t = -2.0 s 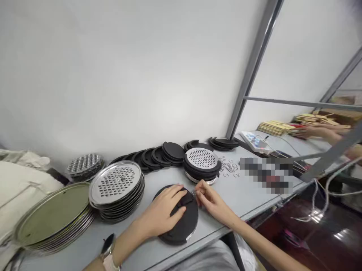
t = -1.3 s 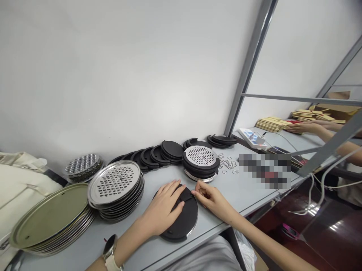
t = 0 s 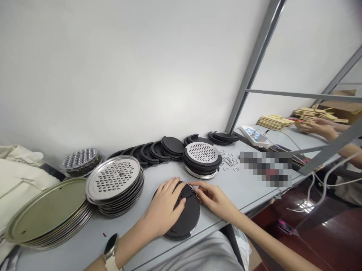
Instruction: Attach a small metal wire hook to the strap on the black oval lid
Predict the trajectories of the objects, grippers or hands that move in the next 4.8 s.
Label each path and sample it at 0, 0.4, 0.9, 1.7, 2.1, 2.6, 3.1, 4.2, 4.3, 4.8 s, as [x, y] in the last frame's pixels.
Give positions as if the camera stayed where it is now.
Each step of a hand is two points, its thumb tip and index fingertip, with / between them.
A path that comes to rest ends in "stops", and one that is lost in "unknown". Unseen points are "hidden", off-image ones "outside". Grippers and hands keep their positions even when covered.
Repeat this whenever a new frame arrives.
black oval lid with strap: [177, 210] [177, 210] [177, 210] [179, 211] [179, 211] [178, 210] [178, 210] [175, 210] [175, 212] [183, 223]
small metal wire hook: [193, 187] [191, 188] [189, 188] [189, 189] [188, 188] [188, 188] [188, 188] [190, 191] [191, 192] [185, 187]
left hand: [183, 198]/[187, 184] [183, 199]/[187, 185] [183, 198]/[187, 185] [186, 197]/[186, 185] [185, 197]/[187, 185] [186, 197]/[186, 185] [185, 197]/[187, 185] [179, 194]/[179, 182] [180, 195]/[178, 183] [180, 190]/[175, 188]
right hand: [196, 189]/[188, 184] [195, 189]/[185, 185] [193, 192]/[183, 187] [192, 193]/[184, 191] [192, 193]/[187, 194] [192, 194]/[185, 193] [193, 194]/[185, 192] [197, 196]/[195, 197] [197, 195]/[196, 197] [191, 186]/[188, 188]

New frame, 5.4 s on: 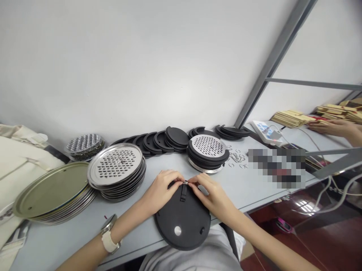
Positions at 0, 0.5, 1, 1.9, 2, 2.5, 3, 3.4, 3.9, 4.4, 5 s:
black oval lid with strap: [183, 215] [183, 212] [187, 210] stops
left hand: [182, 181]/[185, 184] [180, 182]/[184, 184] [174, 183]/[176, 187] [176, 181]/[180, 184] [176, 181]/[180, 183] [175, 181]/[179, 185] [177, 181]/[179, 184] [176, 182]/[180, 185] [176, 182]/[181, 186] [175, 182]/[179, 189] [178, 182]/[181, 183]
right hand: [193, 185]/[189, 187] [191, 202]/[190, 179] [184, 174]/[182, 176] [181, 164]/[181, 173] [180, 164]/[180, 172] [178, 166]/[178, 168] [179, 167]/[177, 168] [179, 169]/[177, 170] [180, 169]/[177, 169] [180, 173]/[177, 170] [179, 172]/[177, 174]

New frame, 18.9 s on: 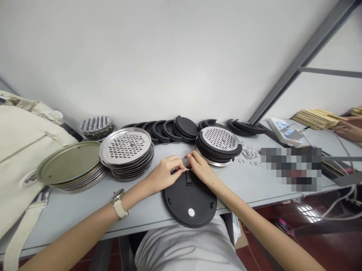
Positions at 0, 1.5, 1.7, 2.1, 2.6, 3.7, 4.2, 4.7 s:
right hand: [190, 154]/[187, 160] [182, 153]/[184, 154] stops

